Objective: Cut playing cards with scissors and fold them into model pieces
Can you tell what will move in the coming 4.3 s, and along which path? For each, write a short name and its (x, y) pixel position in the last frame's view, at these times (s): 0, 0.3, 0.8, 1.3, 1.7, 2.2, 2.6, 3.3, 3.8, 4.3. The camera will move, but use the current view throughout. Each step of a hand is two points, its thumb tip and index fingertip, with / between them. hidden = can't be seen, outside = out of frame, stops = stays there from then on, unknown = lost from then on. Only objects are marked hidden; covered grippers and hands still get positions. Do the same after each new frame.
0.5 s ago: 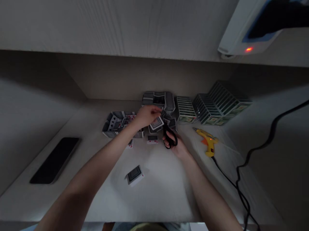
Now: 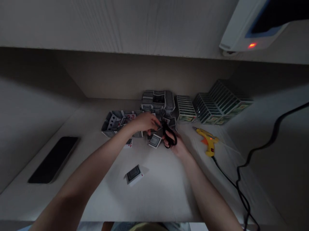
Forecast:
black-handled scissors: (168, 133) (168, 133) (168, 132) (168, 134) (167, 134) (158, 139) stops
small cut playing card piece: (155, 141) (155, 150) (155, 150) (156, 151) (155, 143) (151, 144) (153, 141) stops
left hand: (158, 128)/(160, 126) (160, 93)/(160, 93) (157, 114)/(157, 114) (157, 156)/(159, 146) (155, 144)/(160, 144) (153, 146)/(157, 140) (155, 147)/(154, 134) (156, 146)/(155, 138) stops
right hand: (166, 132)/(166, 133) (166, 132)/(166, 134) (167, 132)/(167, 134) (168, 132)/(166, 134) (162, 140)/(165, 131) (154, 150)/(159, 131) (157, 148)/(159, 132) (158, 147)/(160, 132) stops

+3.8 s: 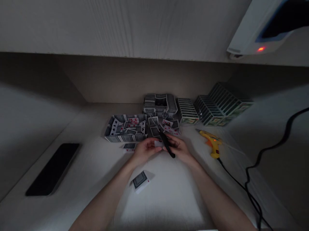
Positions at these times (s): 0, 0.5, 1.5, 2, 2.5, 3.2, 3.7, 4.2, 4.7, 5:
black-handled scissors: (165, 141) (165, 142) (166, 140) (170, 139) (171, 137) stops
left hand: (162, 149)/(160, 141) (162, 150)/(160, 142) (160, 146)/(159, 142) (160, 145)/(159, 142) (159, 146)/(158, 142) (160, 148)/(159, 144) (161, 144)/(160, 144) (160, 143)/(159, 144) stops
right hand: (164, 149)/(164, 135) (164, 149)/(164, 136) (163, 148)/(164, 135) (168, 141)/(169, 132) (175, 143)/(172, 132) (163, 147)/(163, 141) (163, 146)/(163, 143) (165, 144)/(164, 145) (161, 147)/(161, 146) (160, 151)/(160, 146)

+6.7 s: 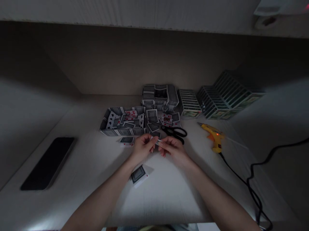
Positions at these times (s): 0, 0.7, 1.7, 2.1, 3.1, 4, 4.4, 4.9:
right hand: (160, 143)/(161, 145) (160, 144)/(163, 146) (159, 145)/(158, 142) (159, 145)/(162, 148) (158, 143)/(157, 150) (160, 142)/(162, 152) (159, 144)/(163, 153) (161, 144)/(160, 151)

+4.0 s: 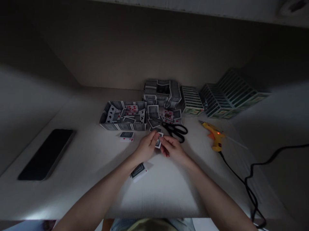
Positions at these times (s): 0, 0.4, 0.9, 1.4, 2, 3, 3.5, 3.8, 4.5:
left hand: (158, 134)/(158, 142) (159, 136)/(158, 142) (160, 135)/(159, 142) (161, 138)/(159, 144) (159, 134)/(160, 135) (160, 136)/(163, 132) (162, 135)/(165, 135) (162, 135)/(165, 131) (162, 136)/(162, 145)
right hand: (160, 138)/(162, 149) (160, 140)/(163, 149) (162, 140)/(160, 147) (161, 140)/(160, 149) (157, 144)/(157, 147) (159, 142)/(158, 142) (159, 141)/(161, 143) stops

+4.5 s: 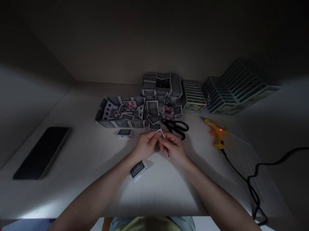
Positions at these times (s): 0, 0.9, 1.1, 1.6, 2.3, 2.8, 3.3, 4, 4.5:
black-handled scissors: (174, 126) (174, 126) (174, 126) (174, 126) (174, 126) (172, 126) (172, 128) (167, 134) (161, 137)
small cut playing card piece: (161, 133) (161, 136) (161, 135) (159, 135) (160, 132) (156, 126) (152, 126) (142, 119) (151, 127)
left hand: (161, 134)/(161, 143) (159, 134)/(158, 141) (159, 134)/(156, 143) (155, 130)/(156, 137) (156, 129)/(158, 134) (155, 128)/(153, 133) (148, 124)/(147, 131) (142, 120)/(141, 122) (155, 131)/(154, 135)
right hand: (159, 137)/(161, 143) (158, 138)/(159, 143) (158, 139)/(160, 144) (163, 134)/(157, 138) (166, 130)/(163, 139) (179, 130)/(175, 125) (175, 131)/(182, 124) (172, 160)/(165, 124) (162, 156)/(159, 132)

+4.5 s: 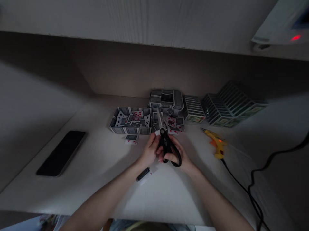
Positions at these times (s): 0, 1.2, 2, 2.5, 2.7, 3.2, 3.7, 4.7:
black-handled scissors: (166, 141) (165, 143) (166, 141) (175, 141) (171, 144) (171, 149) (167, 151) (167, 151)
small cut playing card piece: (157, 133) (162, 133) (158, 131) (155, 130) (156, 131) (149, 127) (152, 130) (156, 133)
left hand: (160, 136)/(159, 140) (162, 135)/(163, 138) (159, 137)/(159, 141) (153, 130)/(153, 134) (153, 130)/(153, 135) (146, 128)/(147, 133) (152, 131)/(153, 136) (154, 134)/(155, 141)
right hand: (166, 156)/(164, 138) (171, 152)/(166, 145) (168, 145)/(162, 152) (179, 141)/(172, 151) (174, 147)/(170, 157) (171, 154)/(170, 162) (167, 156)/(166, 164) (167, 156)/(165, 164)

